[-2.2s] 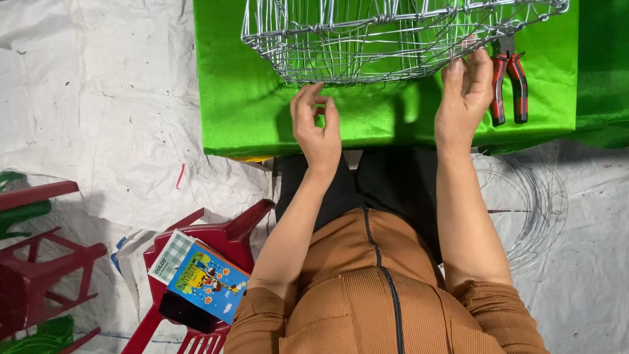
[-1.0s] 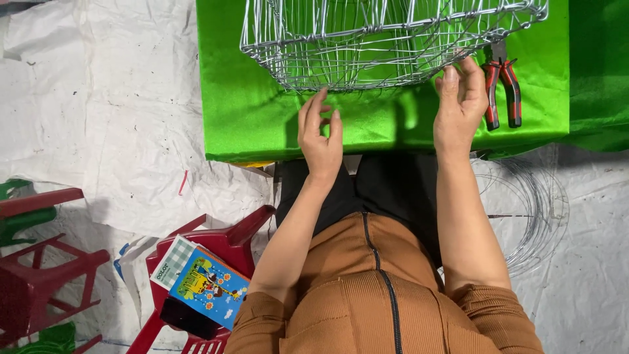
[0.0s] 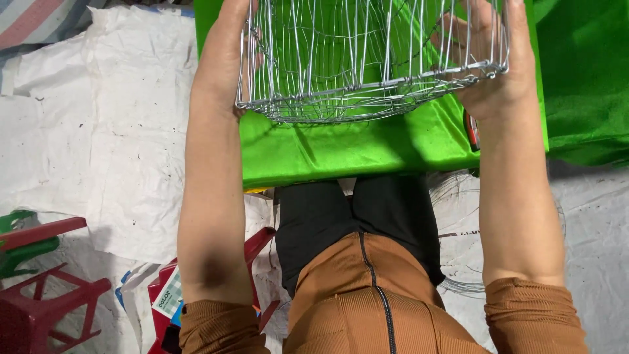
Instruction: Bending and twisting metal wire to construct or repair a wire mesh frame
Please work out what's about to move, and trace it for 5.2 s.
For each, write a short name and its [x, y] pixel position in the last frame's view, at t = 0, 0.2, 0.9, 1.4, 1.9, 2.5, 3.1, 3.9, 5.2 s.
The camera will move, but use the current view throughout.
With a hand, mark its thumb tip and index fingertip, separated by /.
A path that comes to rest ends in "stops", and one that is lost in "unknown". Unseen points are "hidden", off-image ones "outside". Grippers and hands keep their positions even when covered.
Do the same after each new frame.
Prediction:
silver wire mesh cage: [369, 54] [385, 42] [370, 15] [375, 15] outside outside outside outside [357, 6]
left hand: outside outside [234, 69]/[261, 42] [249, 77]/[272, 60] [294, 59]/[292, 36] [360, 34]/[366, 15] [353, 30]/[364, 11] outside outside
right hand: outside outside [511, 28]/[459, 52] [501, 22]/[465, 23] outside [432, 10]/[444, 11] outside [460, 3]/outside [428, 171]/[481, 85]

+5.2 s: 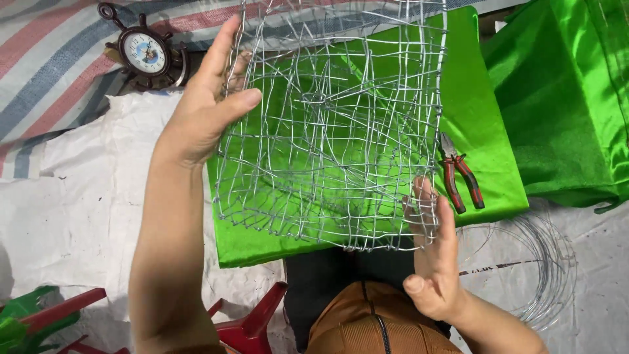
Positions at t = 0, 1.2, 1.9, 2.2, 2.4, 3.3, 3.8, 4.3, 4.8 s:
silver wire mesh cage: [334, 128] [390, 99] [367, 138] [372, 150] [367, 165] [349, 149] [348, 150] [342, 148] [332, 135]
left hand: [259, 93]/[233, 17] [249, 196]/[260, 142] [324, 325]/[322, 250] outside/[340, 276] outside/[347, 284] outside/[336, 252] [179, 156]/[178, 126] [187, 207]/[220, 157] [258, 248]/[224, 194]
right hand: [408, 277]/[441, 199] [617, 95]/outside unknown

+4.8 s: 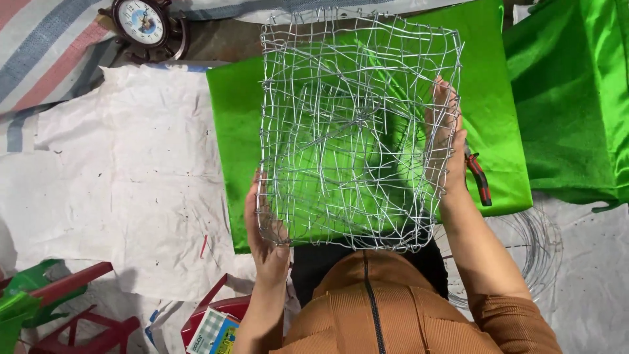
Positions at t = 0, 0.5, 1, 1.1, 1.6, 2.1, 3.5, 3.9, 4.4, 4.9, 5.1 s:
silver wire mesh cage: [356, 133] [350, 132] [348, 135] [351, 138] [350, 138] [350, 139] [355, 150] [356, 150] [360, 144] [357, 148] [357, 148]
left hand: [285, 243]/[250, 190] [299, 244]/[254, 194] [296, 243]/[259, 199] [300, 245]/[263, 203] [311, 251]/[271, 210] [313, 251]/[271, 213] [313, 249]/[303, 240] [311, 252]/[301, 246] [344, 259]/[314, 218] [338, 241]/[320, 224] [338, 242]/[319, 224]
right hand: [464, 129]/[450, 86] [454, 125]/[444, 81] [459, 130]/[469, 98] [443, 131]/[445, 114] [407, 122]/[408, 107] [408, 118]/[416, 118] [393, 243]/[397, 235] stops

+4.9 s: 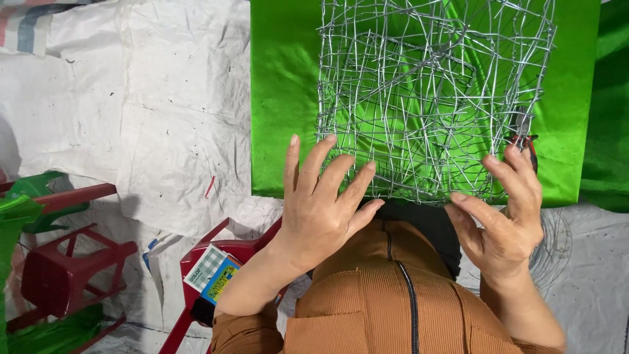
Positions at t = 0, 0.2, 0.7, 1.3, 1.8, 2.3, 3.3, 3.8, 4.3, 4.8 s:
left hand: [383, 194]/[370, 170] [381, 195]/[369, 170] [381, 201]/[360, 179] [368, 219]/[368, 217] [365, 214]/[360, 205] [378, 206]/[367, 187] [398, 212]/[375, 175] [394, 228]/[375, 168] [378, 231]/[379, 171] [380, 231]/[385, 178]
right hand: [448, 204]/[456, 196] [446, 205]/[455, 195] [448, 205]/[455, 196] [449, 203]/[456, 193] [367, 200]/[369, 195] [363, 176]/[365, 168] [364, 178]/[368, 175] [374, 197]/[378, 184] [390, 202]/[382, 190] [389, 199]/[387, 182]

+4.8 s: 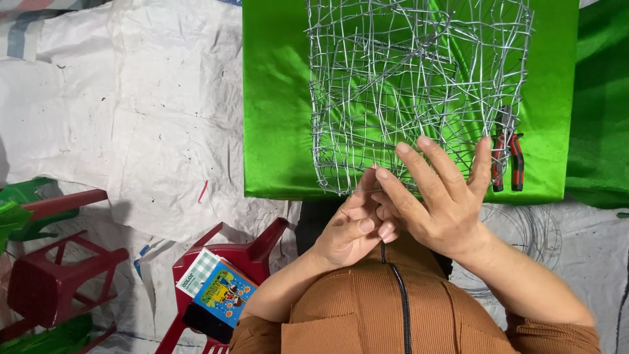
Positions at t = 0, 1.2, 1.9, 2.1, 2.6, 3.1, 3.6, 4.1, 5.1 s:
left hand: [371, 222]/[376, 169] [372, 224]/[378, 161] [362, 220]/[378, 162] [363, 220]/[379, 162] [363, 226]/[385, 166] [366, 227]/[382, 169] [366, 229]/[382, 172] [357, 232]/[384, 167] [352, 245]/[385, 163]
right hand: [379, 188]/[377, 169] [383, 143]/[401, 148] [383, 147]/[403, 147] [387, 149]/[406, 147] [389, 157]/[388, 156] [389, 155]/[390, 155] [390, 158]/[393, 161] [390, 155]/[392, 154] [437, 129]/[441, 122]

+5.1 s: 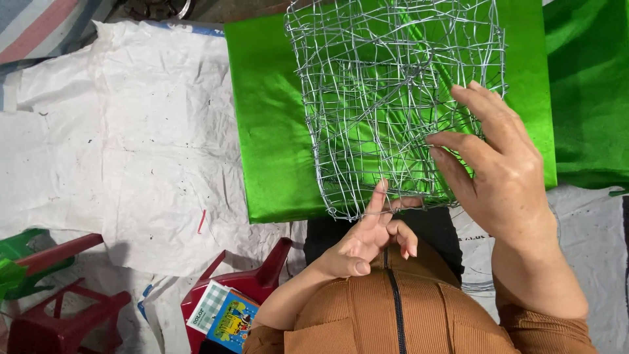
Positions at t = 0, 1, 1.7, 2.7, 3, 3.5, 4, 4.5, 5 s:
silver wire mesh cage: [398, 103] [389, 96] [393, 101] [402, 111] [404, 112] [409, 111] [405, 112] stops
left hand: [368, 266]/[386, 179] [370, 272]/[379, 178] [368, 270]/[382, 182] [375, 254]/[384, 185] [376, 255]/[383, 188] [375, 252]/[384, 186] [387, 249]/[383, 167] [377, 251]/[378, 166] [372, 250]/[378, 170]
right hand: [432, 144]/[435, 138] [382, 150]/[397, 145] [386, 148]/[400, 149] [385, 168]/[399, 151] [385, 167]/[401, 151] [386, 163]/[403, 151] [382, 163]/[402, 153] [384, 165]/[401, 159] [384, 169]/[400, 162]

